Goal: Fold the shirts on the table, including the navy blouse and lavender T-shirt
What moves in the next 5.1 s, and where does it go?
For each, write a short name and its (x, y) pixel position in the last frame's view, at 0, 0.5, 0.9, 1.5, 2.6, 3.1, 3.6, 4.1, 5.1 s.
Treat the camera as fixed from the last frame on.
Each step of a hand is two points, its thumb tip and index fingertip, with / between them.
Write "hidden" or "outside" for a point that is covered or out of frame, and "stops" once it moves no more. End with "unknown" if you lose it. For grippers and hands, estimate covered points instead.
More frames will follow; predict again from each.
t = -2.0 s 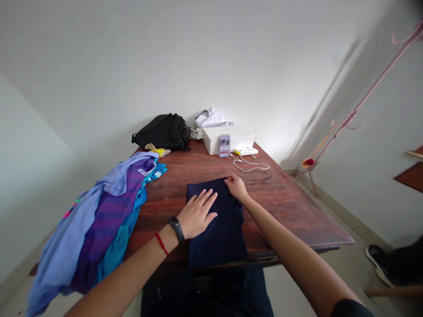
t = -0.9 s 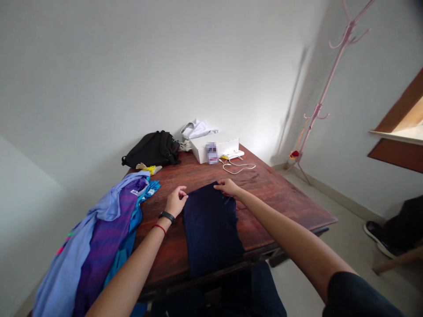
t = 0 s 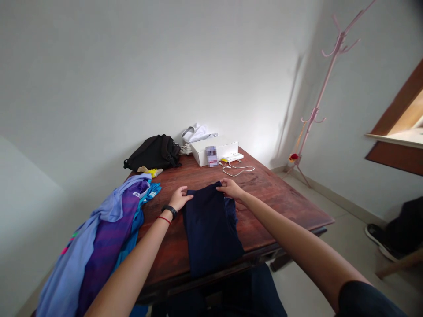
navy blouse with patterned shoulders: (212, 229) (211, 229) (212, 237) (212, 234) (212, 219) (208, 225) (211, 247) (210, 247) (221, 254)
left hand: (194, 196)/(188, 187) (184, 246)/(194, 244) (189, 280)/(200, 275) (196, 240)/(196, 227) (210, 242)/(207, 218) (194, 262)/(202, 244) (195, 303)/(202, 285) (200, 307)/(216, 292) (226, 235)/(230, 221)
right hand: (214, 188)/(218, 186) (237, 222)/(234, 223) (250, 251)/(236, 247) (233, 235)/(229, 225) (233, 223)/(236, 224) (237, 246)/(244, 245) (266, 281)/(257, 268) (242, 292)/(234, 283) (223, 197)/(224, 192)

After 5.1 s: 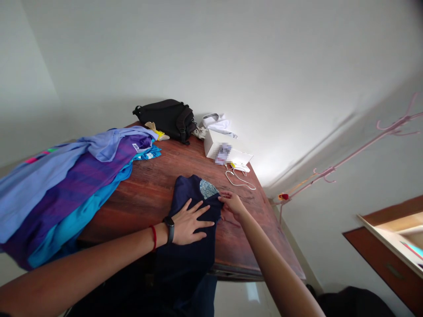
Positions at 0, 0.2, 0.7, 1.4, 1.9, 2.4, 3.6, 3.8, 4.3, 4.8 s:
navy blouse with patterned shoulders: (189, 249) (188, 247) (190, 251) (189, 237) (189, 238) (192, 232) (190, 229) (191, 229) (193, 234) (192, 233)
left hand: (205, 236)/(215, 224) (204, 236)/(214, 226) (204, 239)/(213, 218) (212, 229)/(212, 227) (211, 227)/(223, 217) (207, 216)/(217, 216) (204, 205)/(210, 205) (203, 205)/(206, 206) (205, 217)/(211, 218) (208, 217)/(214, 216)
right hand: (217, 198)/(219, 193) (215, 199)/(219, 198) (216, 192)/(220, 191) (203, 189)/(203, 189) (205, 181)/(206, 186) (214, 176)/(213, 182) (210, 178)/(208, 183) (208, 180)/(207, 185) stops

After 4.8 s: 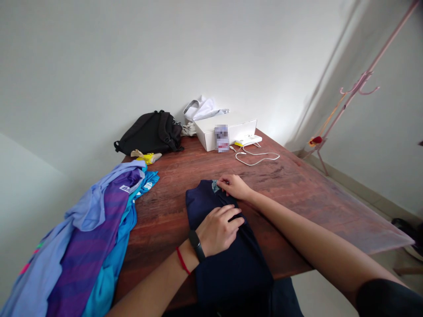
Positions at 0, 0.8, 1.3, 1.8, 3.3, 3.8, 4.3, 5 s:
navy blouse with patterned shoulders: (229, 256) (230, 255) (223, 239) (221, 245) (208, 294) hidden outside (228, 244)
left hand: (238, 228)/(245, 223) (234, 228)/(244, 222) (211, 199)/(212, 195) (215, 205)/(217, 196) (120, 216)/(128, 218) unknown
right hand: (217, 183)/(219, 188) (217, 183)/(218, 188) (217, 183)/(220, 188) (220, 172)/(220, 180) (250, 194)/(257, 194) outside (367, 171)/(351, 165) (236, 191)/(233, 181)

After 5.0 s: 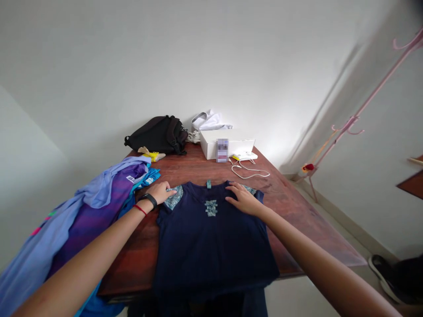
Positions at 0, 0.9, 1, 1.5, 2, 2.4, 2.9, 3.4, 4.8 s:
navy blouse with patterned shoulders: (213, 242) (210, 241) (210, 240) (210, 238) (209, 230) (207, 232) (208, 236) stops
left hand: (175, 191)/(169, 191) (200, 199)/(198, 186) (198, 196)/(195, 185) (186, 183)/(184, 181) (183, 176)/(178, 175) (188, 184)/(186, 175) (198, 198)/(196, 185) (207, 211)/(207, 193) (185, 188)/(182, 179)
right hand: (228, 198)/(226, 188) (226, 191)/(226, 182) (230, 187)/(230, 180) (229, 179)/(233, 179) (227, 171)/(228, 168) (223, 182)/(223, 178) unknown

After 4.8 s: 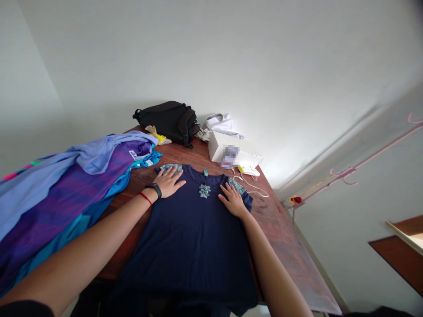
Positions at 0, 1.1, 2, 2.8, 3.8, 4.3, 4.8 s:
left hand: (185, 182)/(183, 171) (174, 175)/(157, 160) (163, 173)/(157, 162) (161, 173)/(158, 168) (161, 184)/(165, 173) (167, 187)/(150, 188) (168, 177)/(154, 180)

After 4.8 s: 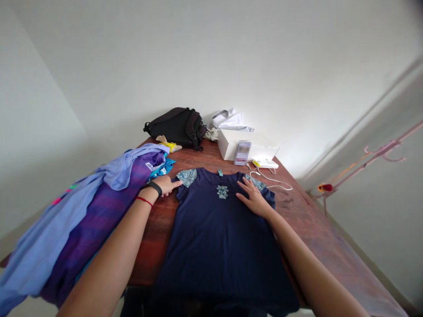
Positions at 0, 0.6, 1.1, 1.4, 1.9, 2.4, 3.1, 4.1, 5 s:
left hand: (183, 183)/(171, 187) (177, 177)/(177, 172) (178, 175)/(180, 170) (189, 172)/(188, 167) (178, 176)/(185, 170) (183, 182)/(181, 176) (192, 177)/(184, 164) (195, 182)/(194, 177) (189, 174)/(192, 167)
right hand: (236, 194)/(237, 183) (176, 216)/(174, 198) (172, 200)/(172, 195) (183, 199)/(180, 194) (185, 200)/(182, 196) (188, 182)/(189, 181) (191, 168)/(192, 172) (193, 176)/(193, 174) (196, 181)/(196, 181)

